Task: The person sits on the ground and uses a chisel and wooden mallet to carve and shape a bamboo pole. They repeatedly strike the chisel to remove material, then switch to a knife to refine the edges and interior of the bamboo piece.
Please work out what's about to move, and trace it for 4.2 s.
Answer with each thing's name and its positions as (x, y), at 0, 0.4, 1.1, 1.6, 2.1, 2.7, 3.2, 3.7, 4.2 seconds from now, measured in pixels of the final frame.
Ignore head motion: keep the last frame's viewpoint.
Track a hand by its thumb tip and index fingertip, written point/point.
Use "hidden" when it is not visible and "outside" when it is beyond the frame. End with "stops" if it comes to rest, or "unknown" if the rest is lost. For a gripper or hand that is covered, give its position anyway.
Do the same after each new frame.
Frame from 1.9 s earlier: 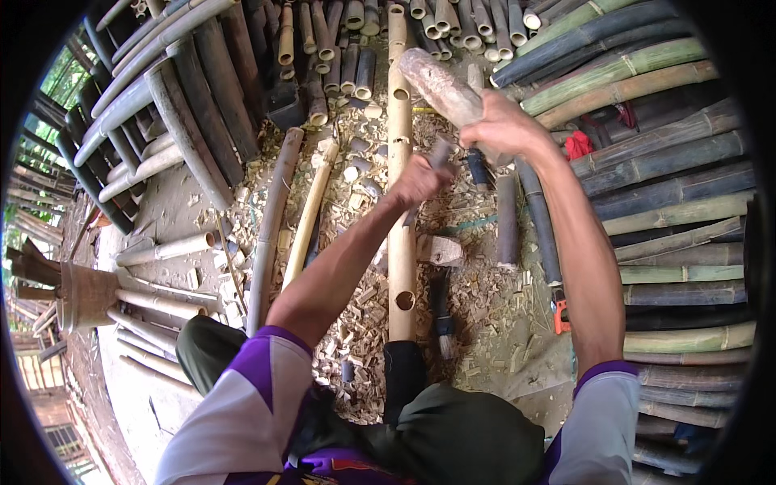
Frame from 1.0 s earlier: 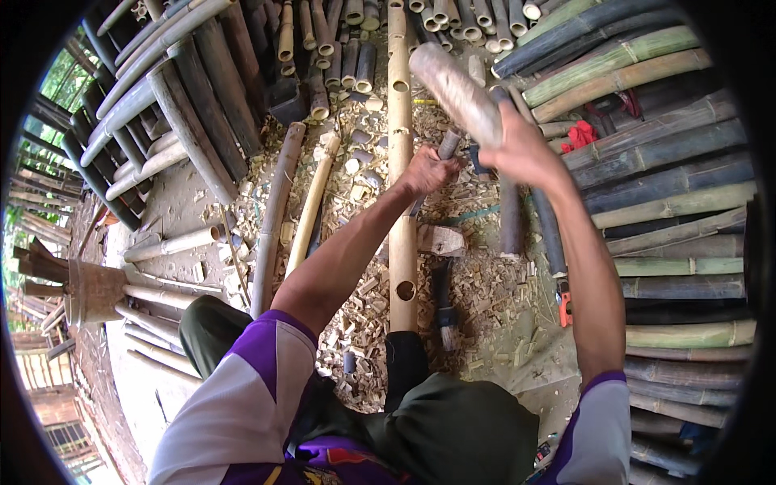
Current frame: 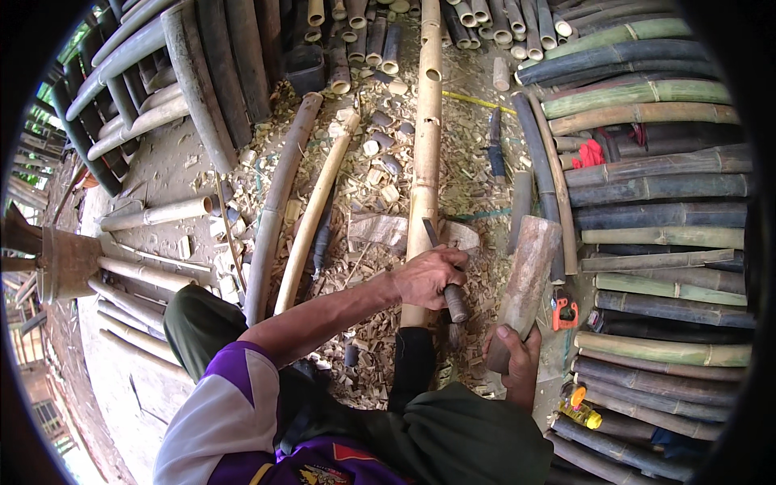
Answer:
wooden mallet: (525, 289) (640, 321) (528, 267) (527, 281) (518, 304) (621, 317) (576, 299) (534, 310) (638, 329)
wood-handled chisel: (445, 270) (456, 252) (458, 247) (449, 196) (447, 271) (459, 255) (458, 243) (452, 270) (457, 266)
left hand: (449, 304)/(451, 289) (472, 270)/(465, 258) (472, 264)/(475, 252) (467, 196)/(462, 202) (447, 303)/(454, 287) (465, 275)/(467, 262) (466, 272)/(473, 264) (453, 302)/(461, 286) (466, 296)/(470, 275)
right hand: (500, 328)/(510, 309) (540, 330)/(571, 305) (501, 317)/(520, 298) (495, 327)/(522, 303) (481, 347)/(496, 327) (563, 354)/(583, 331) (515, 335)/(543, 315) (500, 346)/(513, 331) (588, 356)/(599, 333)

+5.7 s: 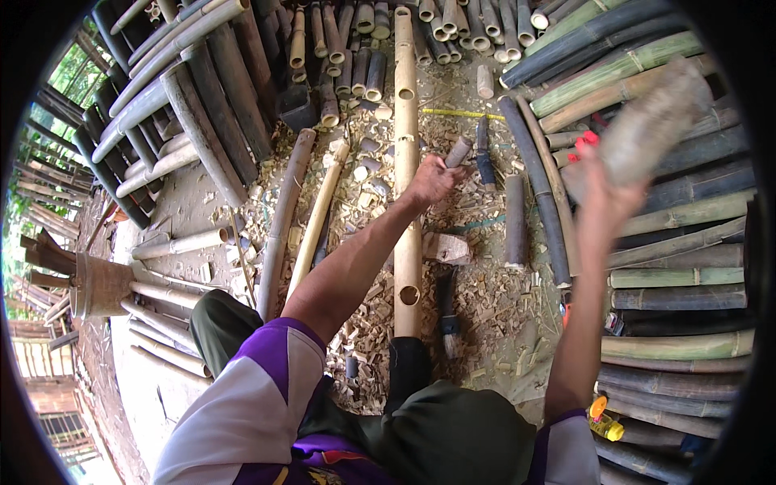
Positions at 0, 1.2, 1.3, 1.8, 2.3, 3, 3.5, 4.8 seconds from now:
wooden mallet: (643, 131) (555, 212) (548, 216) (534, 200) (501, 57) (471, 84) (487, 127) (503, 154)
wood-handled chisel: (443, 173) (407, 162) (406, 167) (406, 175) (411, 166) (412, 177) (404, 185) (393, 169)
left hand: (445, 166)/(451, 162) (440, 150)/(427, 161) (443, 159)/(428, 169) (442, 169)/(437, 182) (439, 148)/(432, 167) (443, 176)/(445, 179) (413, 160)/(414, 178) (419, 174)/(412, 177)
right hand: (573, 161)/(601, 143) (547, 248)/(549, 243) (542, 251)/(544, 247) (535, 245)/(541, 233) (488, 108)/(497, 84) (480, 138)/(494, 117) (481, 184)/(495, 163) (500, 217)/(511, 190)

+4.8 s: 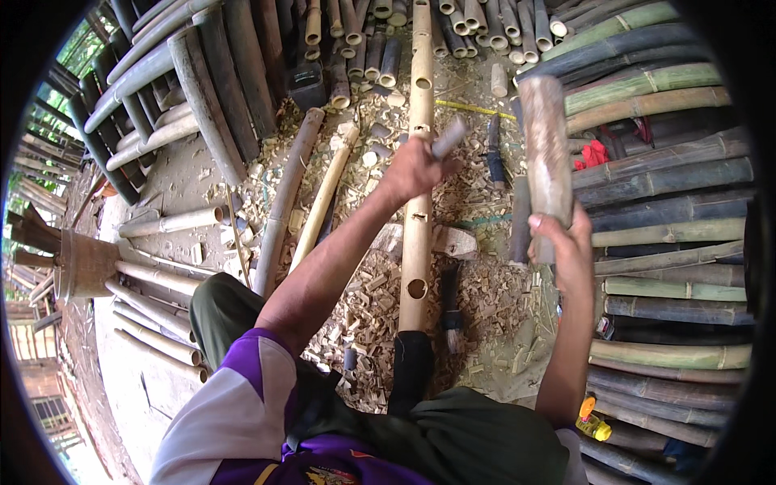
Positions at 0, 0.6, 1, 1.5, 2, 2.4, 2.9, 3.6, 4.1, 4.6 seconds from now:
wooden mallet: (547, 160) (494, 245) (498, 247) (492, 252) stops
wood-handled chisel: (433, 158) (377, 186) (345, 228) (336, 225) stops
long pale bamboo pole with holes: (420, 175) (420, 175) (420, 175) (416, 155) (422, 157) (427, 157) (420, 156) (411, 148) (389, 124) (424, 142)
left hand: (448, 167)/(440, 168) (388, 186)/(381, 186) (356, 232)/(342, 219) (404, 250)/(399, 223) (400, 246)/(401, 222) (400, 249)/(406, 223) (426, 295)/(415, 287) (436, 291)/(431, 273) (407, 167)/(395, 163) (440, 261)/(425, 219)
right hand: (533, 220)/(542, 195) (484, 279)/(506, 266) (499, 278)/(519, 268) (412, 289)/(434, 273) (418, 362)/(439, 355) (422, 365)/(441, 356) (425, 369)/(443, 358) (437, 423)/(451, 411) (404, 326)/(431, 318) (434, 386)/(440, 382)

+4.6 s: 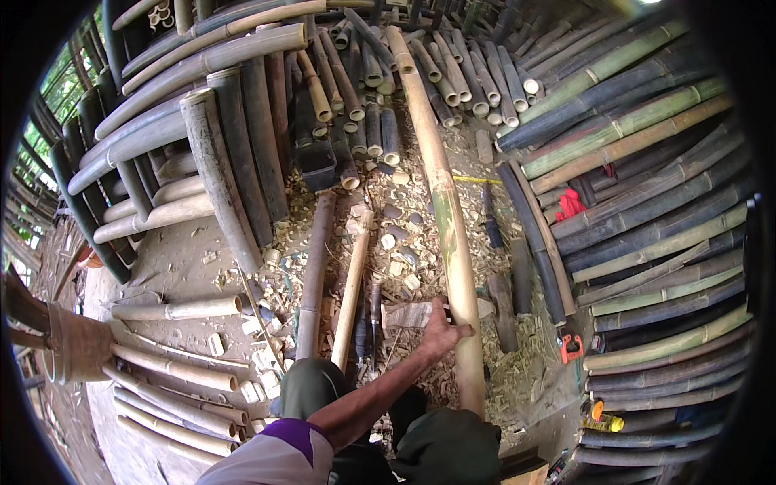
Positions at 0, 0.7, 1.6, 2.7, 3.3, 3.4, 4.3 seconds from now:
long pale bamboo pole with holes: (451, 230) (445, 252) (451, 254) (446, 218) (450, 223) (449, 225) (459, 256)
left hand: (474, 331)/(450, 296) (408, 320)/(405, 295) (415, 327)/(410, 298) (448, 289)/(423, 283) (451, 287)/(429, 285) (452, 289)/(430, 287) (365, 347)/(354, 334)
right hand: (474, 430)/(476, 425) (432, 397)/(457, 393) (441, 370)/(462, 365) (425, 371)/(441, 351) (434, 375)/(436, 355) (435, 376)/(437, 356) (483, 388)/(495, 369)

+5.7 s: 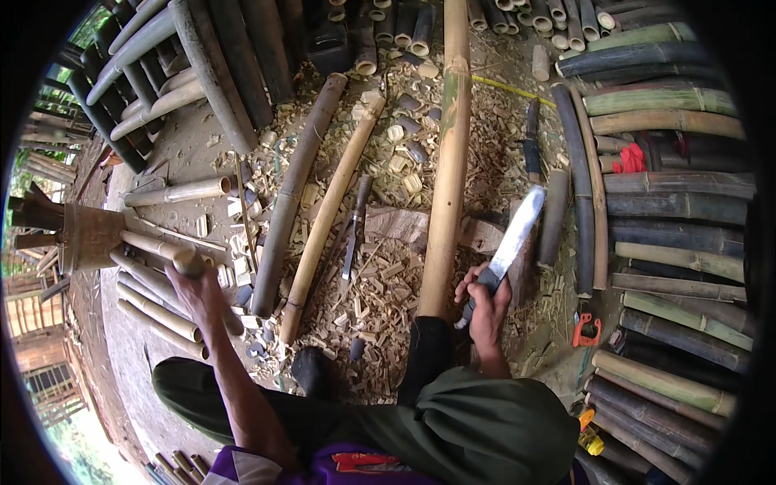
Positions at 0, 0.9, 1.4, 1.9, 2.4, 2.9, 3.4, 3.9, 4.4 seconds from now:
broad knife with black handle: (503, 255) (520, 264) (512, 258) (519, 255) (518, 266) (509, 264) (505, 274) (511, 271) (508, 284)
short gray-brown bamboo tube: (194, 276) (438, 234) (423, 197) (423, 218) (415, 234) (413, 237) (414, 233) (428, 234) (424, 239)
left hand: (212, 267)/(195, 261) (376, 207)/(356, 186) (408, 178)/(404, 156) (413, 211)/(403, 195) (394, 251)/(397, 201) (401, 222)/(400, 203) (407, 223)/(405, 205) (414, 236)/(412, 214) (423, 249)/(420, 218)
right hand: (476, 278)/(474, 270) (478, 280)/(489, 256) (508, 262)/(494, 258) (480, 277)/(495, 250) (477, 278)/(496, 249) (476, 274)/(480, 266) (468, 284)/(476, 267) (489, 277)/(491, 284) (470, 287)/(492, 259)

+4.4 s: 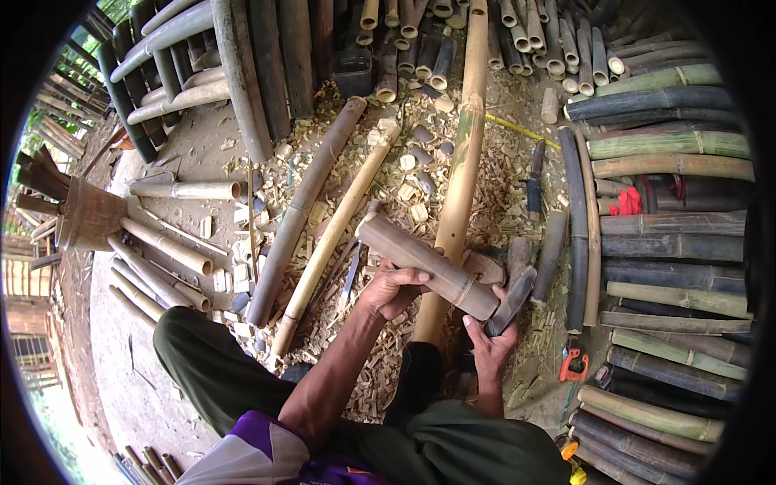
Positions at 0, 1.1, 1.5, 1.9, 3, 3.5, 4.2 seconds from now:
broad knife with black handle: (504, 315) (500, 305) (477, 315) (500, 313) (490, 244) (487, 260) (520, 293)
short gray-brown bamboo tube: (429, 267) (418, 266) (417, 266) (477, 247) (497, 279) (492, 282) (493, 228)
left hand: (428, 277)/(427, 246) (410, 253)/(408, 233) (407, 240)/(409, 224) (509, 267)/(501, 228) (536, 314)/(543, 272) (531, 311)/(541, 280) (513, 252)/(517, 207)
right hand: (468, 317)/(491, 291) (465, 319)/(473, 305) (486, 300)/(457, 314) (488, 313)/(478, 322) (436, 268)/(447, 254) (486, 293)/(490, 270) (504, 307)/(514, 284)

